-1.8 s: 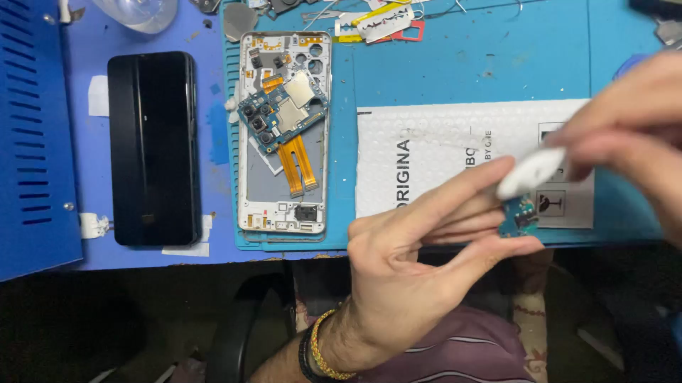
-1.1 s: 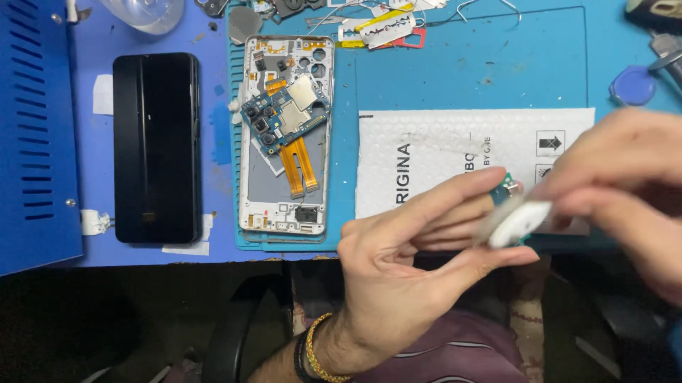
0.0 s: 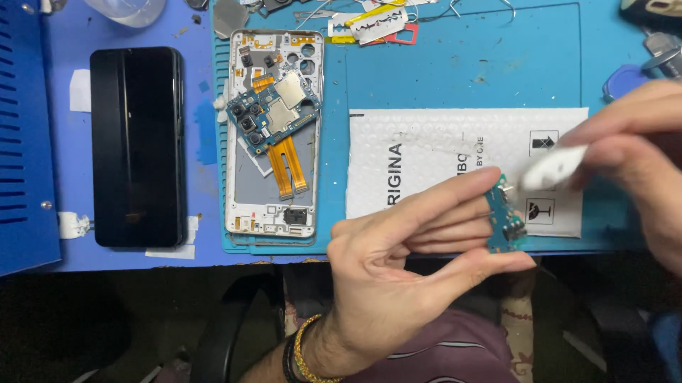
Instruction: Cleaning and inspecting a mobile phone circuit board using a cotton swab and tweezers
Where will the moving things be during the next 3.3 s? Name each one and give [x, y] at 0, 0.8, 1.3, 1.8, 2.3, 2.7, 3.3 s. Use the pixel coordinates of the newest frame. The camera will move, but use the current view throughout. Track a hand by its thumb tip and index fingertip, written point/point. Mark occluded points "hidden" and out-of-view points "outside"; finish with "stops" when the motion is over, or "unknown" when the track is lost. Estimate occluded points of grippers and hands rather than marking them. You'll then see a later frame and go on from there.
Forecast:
small blue-green charging port board: [505, 217] [517, 210] [557, 216] [560, 218] [556, 223] [548, 221] [544, 221]
white cleaning brush with gray bristles: [550, 169] [513, 182] stops
left hand: [527, 266]/[487, 174] [517, 234]/[493, 172] [522, 255]/[497, 181] [506, 226]/[500, 201] [515, 227]/[506, 210] [511, 215]/[494, 184] [502, 210]/[495, 193]
right hand: [596, 135]/[572, 142] [547, 248]/[556, 223] [583, 265]/[613, 218] [580, 230]/[614, 209] [625, 252]/[625, 218] [612, 259]/[616, 228] [589, 234]/[595, 220]

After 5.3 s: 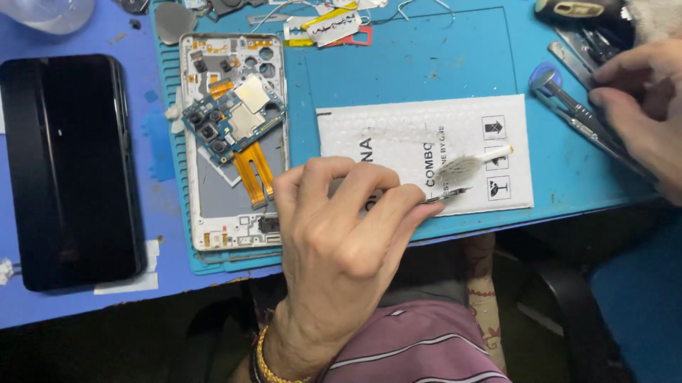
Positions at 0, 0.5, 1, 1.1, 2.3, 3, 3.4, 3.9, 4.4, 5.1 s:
small blue-green charging port board: [445, 196] [431, 195] [432, 193] [434, 194] [438, 193] [434, 193] [431, 195] [430, 196] [428, 196] [424, 198]
thin metal blade tool: hidden hidden hidden [503, 206] [520, 194] [507, 198] [508, 202] [491, 201] stops
left hand: [442, 196]/[414, 204] [402, 180]/[403, 205] [383, 175]/[400, 208] [380, 174]/[400, 207] [416, 174]/[420, 193] [419, 175]/[422, 197] [426, 180]/[421, 195] [426, 189]/[423, 195] [423, 188]/[420, 196] [420, 191]/[418, 193]

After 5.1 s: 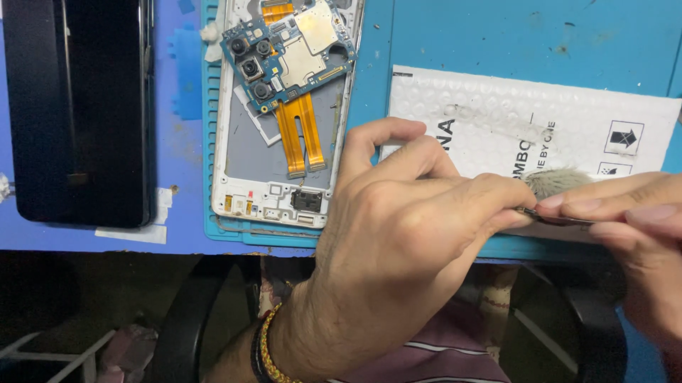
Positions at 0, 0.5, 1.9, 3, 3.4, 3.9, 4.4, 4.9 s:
thin metal blade tool: [573, 221] [578, 225] [572, 227] [573, 225] [575, 230] [573, 228] [571, 233] [566, 233]
left hand: [527, 202]/[521, 205] [527, 197]/[530, 206] [494, 183]/[531, 207] [520, 195]/[526, 212] [517, 193]/[528, 214] [529, 200]/[533, 212] [529, 205]/[529, 216] [529, 210]/[529, 217]
right hand: [603, 217]/[590, 214] [621, 224]/[609, 221] [599, 232]/[574, 222] [603, 218]/[572, 218] [601, 224]/[573, 224] [614, 226]/[582, 221] [605, 236]/[578, 228] [598, 230]/[575, 228]

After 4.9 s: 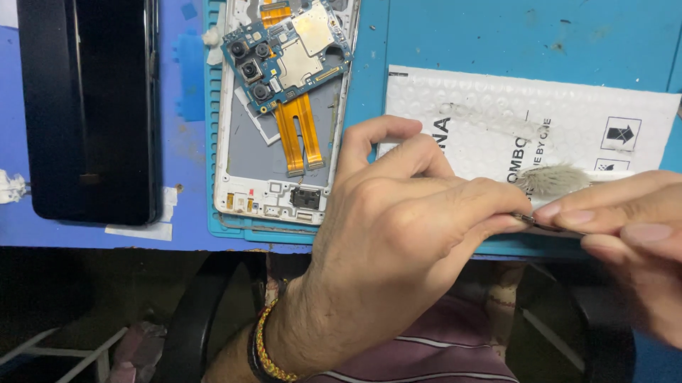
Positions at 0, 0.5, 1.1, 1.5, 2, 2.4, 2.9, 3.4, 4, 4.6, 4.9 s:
small blue-green charging port board: [523, 217] [525, 220] [526, 220] [532, 223] [540, 225] [531, 221] [534, 226] [533, 225] [524, 229] [533, 229] [531, 228]
thin metal blade tool: [565, 231] [567, 231] [571, 233] [585, 238] [573, 239] [567, 236] [581, 238] [576, 239] [561, 244] [577, 248] [564, 246]
left hand: [520, 207]/[520, 214] [522, 211]/[522, 213] [527, 215]/[523, 210] [530, 213]/[522, 219] [535, 211]/[530, 217] [530, 209]/[525, 212] [527, 205]/[519, 219] [533, 200]/[521, 217] [509, 200]/[522, 221] [503, 199]/[513, 223] [504, 198]/[515, 222]
right hand: [596, 227]/[574, 225] [605, 228]/[577, 229] [607, 239]/[586, 228] [640, 243]/[602, 234] [620, 241]/[579, 236] [612, 245]/[564, 232] [626, 231]/[581, 234] [613, 238]/[584, 235] [589, 254]/[574, 239] [611, 256]/[589, 248] [633, 256]/[579, 252]

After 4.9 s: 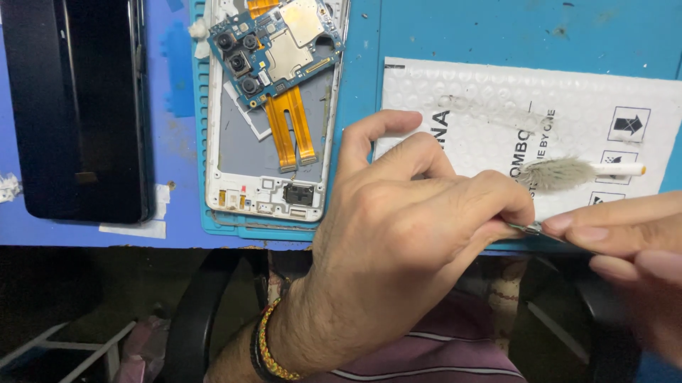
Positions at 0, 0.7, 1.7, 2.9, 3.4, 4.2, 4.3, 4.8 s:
small blue-green charging port board: [527, 227] [508, 232] [515, 228] [514, 227] [518, 226] stops
thin metal blade tool: [567, 242] [569, 237] [575, 236] [570, 233] [587, 235] [579, 236] [579, 235] [595, 233]
left hand: [499, 195]/[511, 221] [506, 202]/[497, 225] [508, 208]/[506, 218] [519, 212]/[506, 218] [516, 209]/[505, 218] [517, 204]/[507, 216] [516, 204]/[505, 219] [522, 204]/[507, 213]
right hand: [638, 252]/[583, 248] [595, 254]/[577, 236] [626, 229]/[574, 232] [611, 233]/[579, 228] [632, 240]/[598, 235] [617, 273]/[585, 235] [618, 280]/[587, 235] [649, 243]/[605, 230]

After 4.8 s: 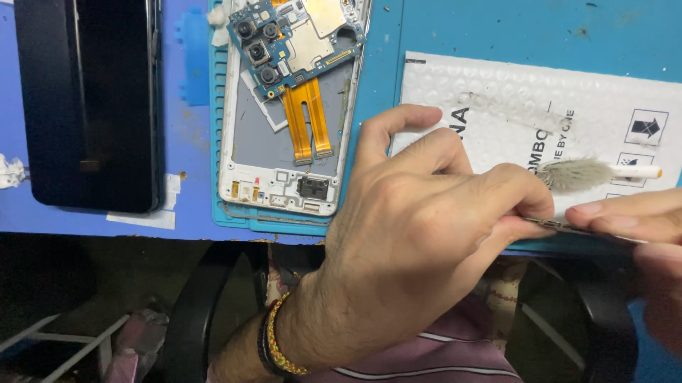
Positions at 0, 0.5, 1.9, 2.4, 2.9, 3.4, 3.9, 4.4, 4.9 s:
thin metal blade tool: [603, 235] [578, 236] [585, 242] [590, 238] [594, 239] [583, 241] [590, 239] [606, 236] hidden
left hand: [544, 202]/[530, 210] [542, 208]/[529, 215] [541, 206]/[529, 213] [536, 206]/[530, 209] [546, 207]/[532, 214] [537, 204]/[523, 216] [532, 211]/[528, 213] [542, 209]/[529, 210] [540, 230]/[569, 80]
right hand: [658, 246]/[613, 232] [600, 249]/[580, 235] [628, 242]/[597, 244] [622, 244]/[586, 235] [662, 238]/[589, 234] [619, 244]/[594, 243] [648, 237]/[592, 237] [656, 245]/[611, 230] [612, 220]/[579, 179]

